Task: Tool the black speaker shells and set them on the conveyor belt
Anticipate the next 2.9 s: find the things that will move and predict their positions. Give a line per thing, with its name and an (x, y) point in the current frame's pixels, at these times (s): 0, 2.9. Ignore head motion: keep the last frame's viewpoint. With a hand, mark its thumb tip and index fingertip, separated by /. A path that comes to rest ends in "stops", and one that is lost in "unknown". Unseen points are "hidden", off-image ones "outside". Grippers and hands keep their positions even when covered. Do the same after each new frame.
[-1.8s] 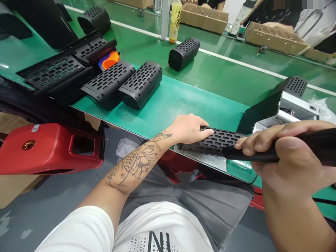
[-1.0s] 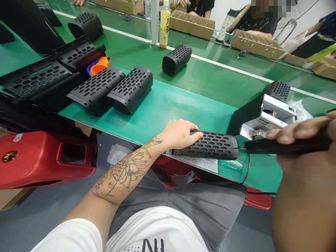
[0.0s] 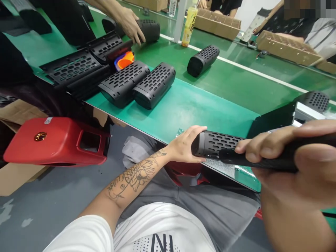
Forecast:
black electric screwdriver: (284, 156) outside
left hand: (206, 162)/(208, 128) (194, 154)/(206, 128)
right hand: (285, 145)/(285, 137) outside

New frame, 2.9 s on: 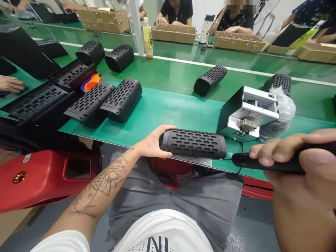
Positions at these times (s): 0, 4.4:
black electric screwdriver: (286, 160) (229, 145)
right hand: (297, 151)/(301, 140) (229, 135)/(247, 125)

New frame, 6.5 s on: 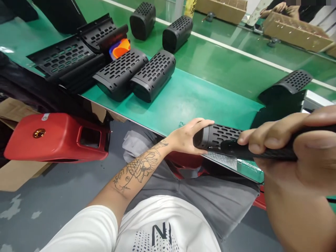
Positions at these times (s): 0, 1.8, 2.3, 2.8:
black perforated speaker shell: (226, 139) (232, 151) (226, 138) (230, 138)
left hand: (206, 153)/(216, 124) (221, 186)/(240, 190) (220, 152)/(230, 122) (220, 150)/(232, 123)

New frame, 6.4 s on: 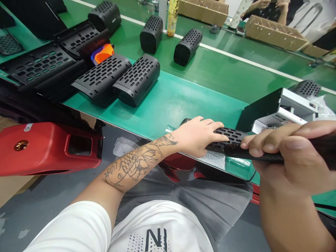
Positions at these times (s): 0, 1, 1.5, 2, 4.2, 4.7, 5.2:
black perforated speaker shell: (218, 139) (219, 139) (217, 138) (208, 138) (252, 71) stops
black perforated speaker shell: (188, 46) (188, 46) (188, 46) (188, 46) (188, 46) (216, 58) (228, 153)
black electric screwdriver: (284, 150) hidden hidden (237, 147) hidden hidden outside
left hand: (205, 146)/(227, 140) (208, 150)/(226, 140) (195, 158)/(194, 115) (197, 157)/(197, 118) (226, 65)/(213, 50) (190, 88)/(179, 66) (184, 157)/(192, 126)

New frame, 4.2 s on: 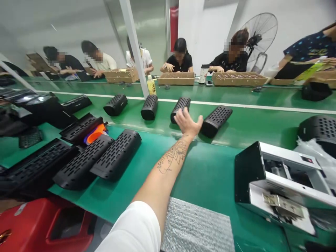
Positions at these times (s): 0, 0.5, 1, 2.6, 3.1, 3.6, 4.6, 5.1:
black perforated speaker shell: (181, 109) (173, 134) (201, 240) (204, 233) (205, 230) (205, 230) (206, 233) (208, 232)
left hand: (201, 119)/(186, 110) (167, 154)/(154, 135) outside/(173, 207) outside/(172, 204) outside/(173, 203) outside/(174, 206) outside/(174, 208) outside/(176, 207)

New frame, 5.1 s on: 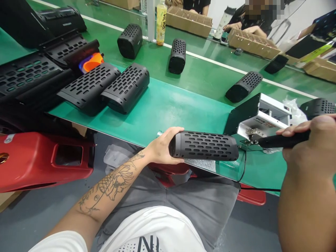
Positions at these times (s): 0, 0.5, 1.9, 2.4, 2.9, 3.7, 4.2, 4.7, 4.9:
black electric screwdriver: hidden (230, 166) hidden hidden (292, 162) (287, 156) (301, 134) (282, 165) (271, 154)
left hand: (183, 161)/(185, 129) (185, 162)/(187, 130) (200, 201)/(204, 186) (200, 157)/(210, 128) (201, 157)/(209, 128) (203, 157)/(208, 127) (205, 139)/(200, 123) (199, 134)/(193, 129) (199, 134)/(194, 129)

